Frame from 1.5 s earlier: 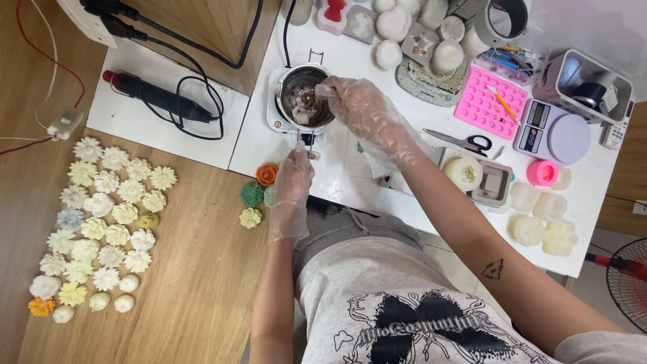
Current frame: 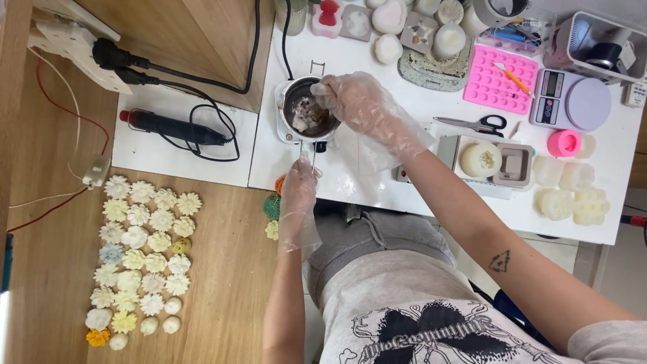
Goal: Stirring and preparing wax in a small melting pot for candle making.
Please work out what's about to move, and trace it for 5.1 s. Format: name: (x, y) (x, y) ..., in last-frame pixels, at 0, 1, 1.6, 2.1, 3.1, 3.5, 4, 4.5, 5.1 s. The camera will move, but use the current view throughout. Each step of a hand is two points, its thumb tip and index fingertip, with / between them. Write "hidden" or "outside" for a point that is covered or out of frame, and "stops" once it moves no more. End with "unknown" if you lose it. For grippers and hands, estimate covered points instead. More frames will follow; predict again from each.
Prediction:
right hand: (317, 89)/(321, 90) (314, 93)/(315, 94) (322, 89)/(323, 95) (317, 82)/(321, 85) (320, 91)/(320, 89) (314, 90)/(321, 93) (323, 100)/(324, 104) (321, 98)/(321, 99) (325, 92)/(326, 95)

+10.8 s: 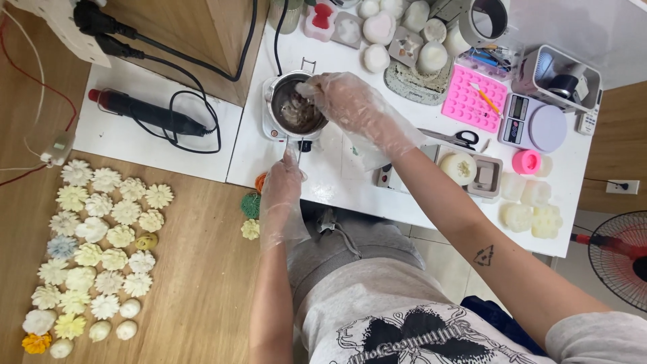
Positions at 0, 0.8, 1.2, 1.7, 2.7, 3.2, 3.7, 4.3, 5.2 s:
small metal stirring spoon: (308, 98) (307, 106) (305, 101) (308, 97) (296, 105) (302, 95) (296, 104) stops
left hand: (288, 147)/(303, 181) (287, 145)/(303, 180) (288, 143)/(302, 183) (291, 140)/(304, 177) (284, 144)/(304, 162) (284, 138)/(299, 161) (279, 143)/(295, 164) (277, 146)/(291, 171) (278, 144)/(293, 169)
right hand: (307, 91)/(309, 89) (303, 87)/(307, 92) (304, 90)/(306, 88) (302, 81)/(307, 85) (304, 103)/(304, 94) (308, 95)/(310, 95) (300, 92)/(300, 92) (297, 93)/(298, 94) (289, 96)/(303, 99)

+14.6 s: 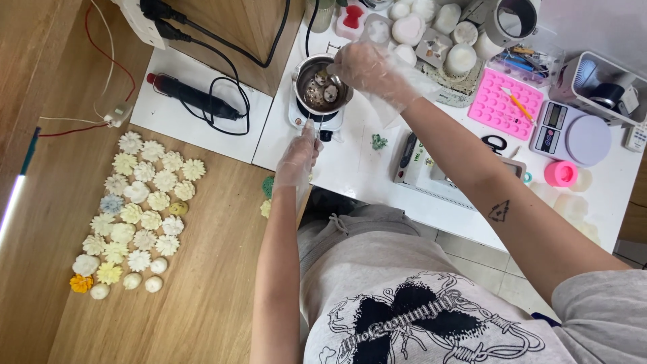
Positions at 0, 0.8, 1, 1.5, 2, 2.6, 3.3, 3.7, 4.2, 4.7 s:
small metal stirring spoon: (330, 74) (340, 84) (337, 88) (343, 88) (349, 86) (350, 87) (338, 92) (334, 92) stops
right hand: (330, 72)/(341, 70) (351, 82)/(347, 91) (339, 84)/(343, 95) (348, 85)/(357, 89) (360, 85)/(371, 89) (364, 91)/(371, 90) (343, 93)/(352, 87) (348, 88)/(356, 86) (341, 96)/(349, 87) (346, 85)/(348, 83)

